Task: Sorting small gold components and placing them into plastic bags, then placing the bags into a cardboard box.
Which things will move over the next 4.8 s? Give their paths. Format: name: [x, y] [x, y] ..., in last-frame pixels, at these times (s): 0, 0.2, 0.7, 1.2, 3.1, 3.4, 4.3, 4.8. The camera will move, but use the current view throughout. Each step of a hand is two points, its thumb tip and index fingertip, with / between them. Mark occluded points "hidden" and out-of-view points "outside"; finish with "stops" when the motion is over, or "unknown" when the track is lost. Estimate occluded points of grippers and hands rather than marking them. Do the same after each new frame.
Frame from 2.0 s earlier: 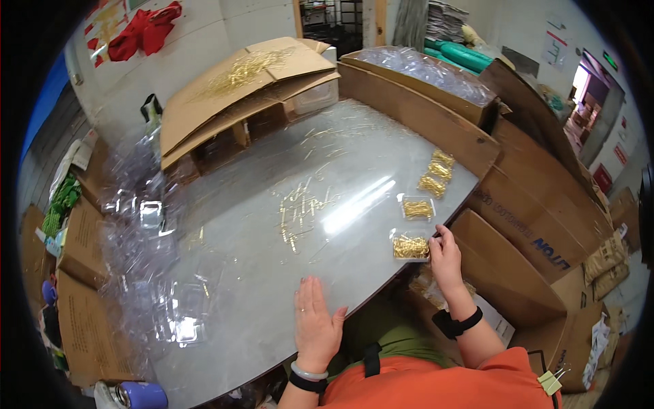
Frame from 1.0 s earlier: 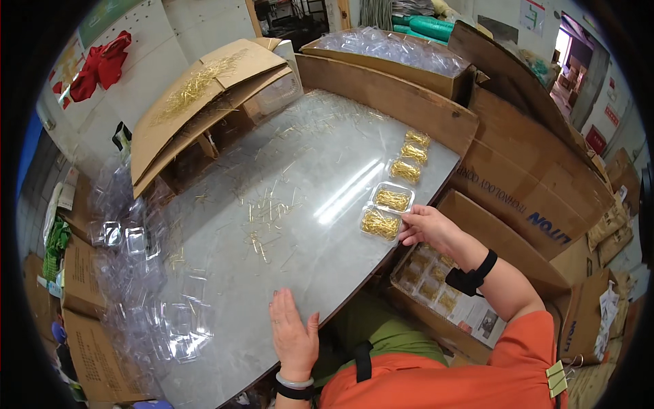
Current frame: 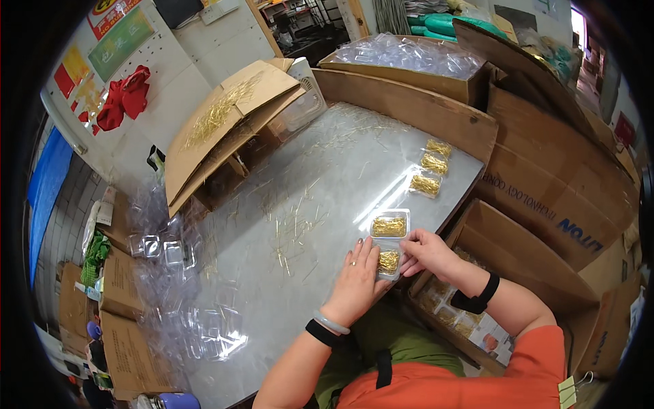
clear plastic tray of gold pins: [386, 261] [388, 260] [389, 260] [410, 270] [501, 307] stops
clear plastic tray of gold pins: [388, 226] [390, 226] [391, 228] [417, 234] [510, 293] stops
clear plastic tray of gold pins: [425, 185] [425, 185] [425, 185] [425, 185] [425, 185] [425, 185] [438, 203] [491, 321]
clear plastic tray of gold pins: [433, 164] [433, 164] [433, 164] [433, 164] [433, 164] [433, 164] [447, 179] [500, 306]
left hand: [387, 281]/[376, 246] [387, 280]/[376, 246] [390, 284]/[372, 238] [350, 327]/[314, 284] [301, 333]/[284, 312] [317, 331]/[295, 311] [324, 331]/[299, 310] [306, 331]/[289, 312]
right hand: [401, 241]/[402, 247] [404, 236]/[402, 247] [401, 241]/[401, 250] [435, 251]/[435, 260] [513, 302]/[512, 309] [480, 209]/[477, 217] [458, 193]/[459, 199] [504, 317]/[504, 322]

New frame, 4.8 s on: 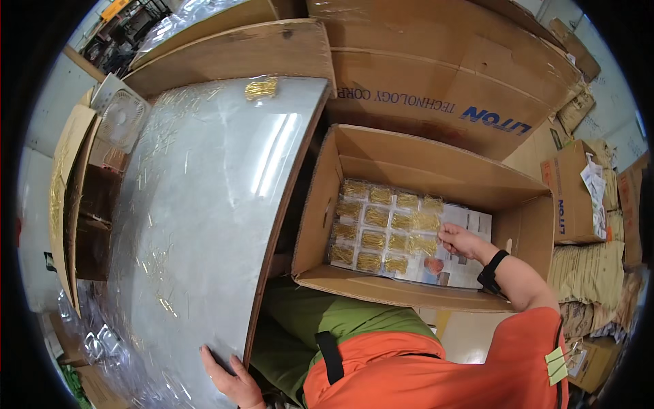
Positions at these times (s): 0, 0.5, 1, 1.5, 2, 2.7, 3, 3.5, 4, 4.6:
clear plastic tray of gold pins: [422, 245] [423, 274] [422, 273] [421, 272] hidden hidden hidden hidden hidden hidden
clear plastic tray of gold pins: [425, 226] [426, 255] [426, 253] [424, 251] hidden hidden hidden hidden hidden hidden
left hand: [228, 358]/[203, 348] [220, 360]/[199, 349] [220, 359]/[199, 349] [237, 357]/[208, 348] [234, 368]/[210, 365] [236, 382]/[211, 381] [241, 384]/[218, 383] [256, 385]/[234, 384] [256, 391]/[234, 386] [249, 384]/[221, 381]
right hand: [436, 234]/[439, 240] [434, 264]/[435, 269] [433, 263]/[434, 269] [417, 214]/[421, 223] [171, 231]/[159, 211] [202, 122]/[211, 96] [182, 206]/[176, 185] [174, 111]/[183, 89] [156, 175]/[153, 155] [131, 225]/[126, 207]

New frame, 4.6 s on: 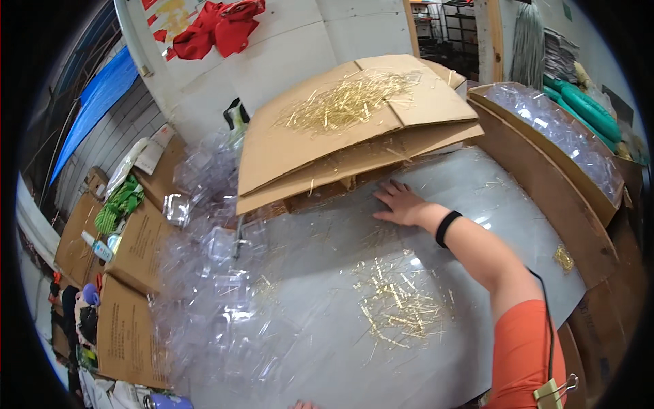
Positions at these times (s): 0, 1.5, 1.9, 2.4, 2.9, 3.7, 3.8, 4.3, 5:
bunch of loose gold pins: [399, 305] [399, 305] [346, 401] [354, 400] [355, 408] outside outside outside outside
left hand: outside/[314, 407] outside/[326, 400] outside/[358, 406] outside/[342, 400] outside/[331, 400] outside/[331, 395] outside/[333, 394] outside/[339, 394] outside/[348, 396]
right hand: [372, 218]/[373, 194] [413, 334]/[417, 299] [369, 405]/[366, 373] outside/[354, 389] outside/[370, 395] [377, 407]/[371, 392] outside/[365, 396] outside/[359, 403] outside/[372, 399]

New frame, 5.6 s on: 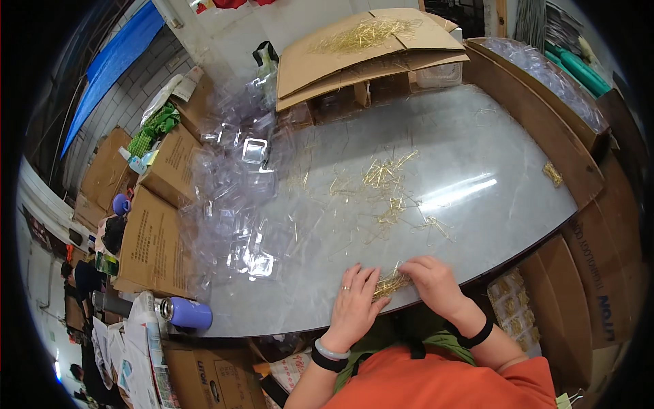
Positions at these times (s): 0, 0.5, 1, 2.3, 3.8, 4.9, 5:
bunch of loose gold pins: [389, 284] [385, 281] [386, 280] [368, 289] [381, 284] stops
left hand: [385, 299]/[376, 270] [387, 298]/[376, 272] [387, 296]/[380, 272] [370, 301]/[354, 264] [373, 304]/[364, 268] [383, 299]/[378, 267] [384, 298]/[379, 267]
right hand: [408, 282]/[403, 268] [401, 291]/[393, 262] [407, 290]/[400, 260] [381, 303]/[374, 276] [395, 302]/[380, 266] [396, 290]/[384, 263] [396, 291]/[385, 263]

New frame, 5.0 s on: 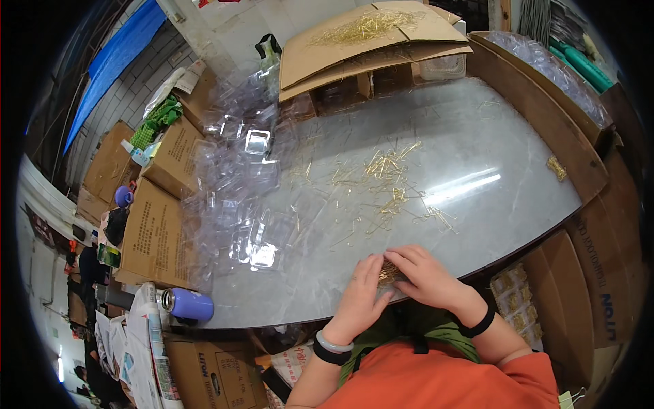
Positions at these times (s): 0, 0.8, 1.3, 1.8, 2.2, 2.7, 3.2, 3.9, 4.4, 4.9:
bunch of loose gold pins: [387, 273] [391, 271] [385, 275] [375, 280] [373, 284] [377, 280] [382, 279] [382, 275] [385, 276] [365, 293]
clear plastic blister tray: hidden hidden hidden hidden hidden hidden [258, 248] [282, 255] [307, 271] [368, 324]
left hand: [386, 289]/[382, 257] [387, 284]/[382, 258] [383, 286]/[377, 255] [369, 293]/[358, 260] [360, 290]/[353, 285] [366, 274]/[364, 270] [380, 286]/[377, 259] [305, 260]/[307, 265] [314, 268]/[316, 275] [368, 331]/[361, 312]
right hand: [399, 282]/[388, 253] [401, 272]/[391, 258] [392, 281]/[382, 255] [397, 283]/[383, 268] [400, 287]/[382, 275] [397, 286]/[390, 267] [394, 285]/[386, 266] [404, 277]/[388, 261] [404, 278]/[391, 265] [384, 294]/[369, 282]

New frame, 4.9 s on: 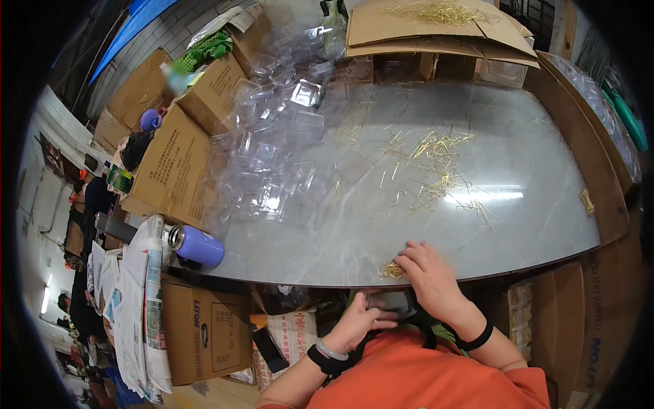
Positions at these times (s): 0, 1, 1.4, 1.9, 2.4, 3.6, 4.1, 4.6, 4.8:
bunch of loose gold pins: [392, 270] [401, 265] [404, 262] [407, 264] [404, 265] [406, 261] [416, 251] stops
clear plastic blister tray: [390, 303] [404, 263] [410, 263] [413, 263] [410, 264] [408, 261] [417, 252] stops
left hand: [382, 310]/[378, 289] [394, 282]/[372, 245] [402, 280]/[383, 242] [400, 274]/[393, 255] [400, 275]/[393, 251] [398, 273]/[399, 253] [399, 270]/[388, 247] [414, 274]/[403, 246] [420, 273]/[405, 243]
right hand: [411, 275]/[400, 259] [408, 275]/[408, 244] [415, 271]/[424, 237] [427, 275]/[430, 253] [421, 263]/[424, 251] [419, 249]/[416, 226] [440, 260]/[445, 250] [428, 240]/[432, 227] [425, 236]/[426, 224]

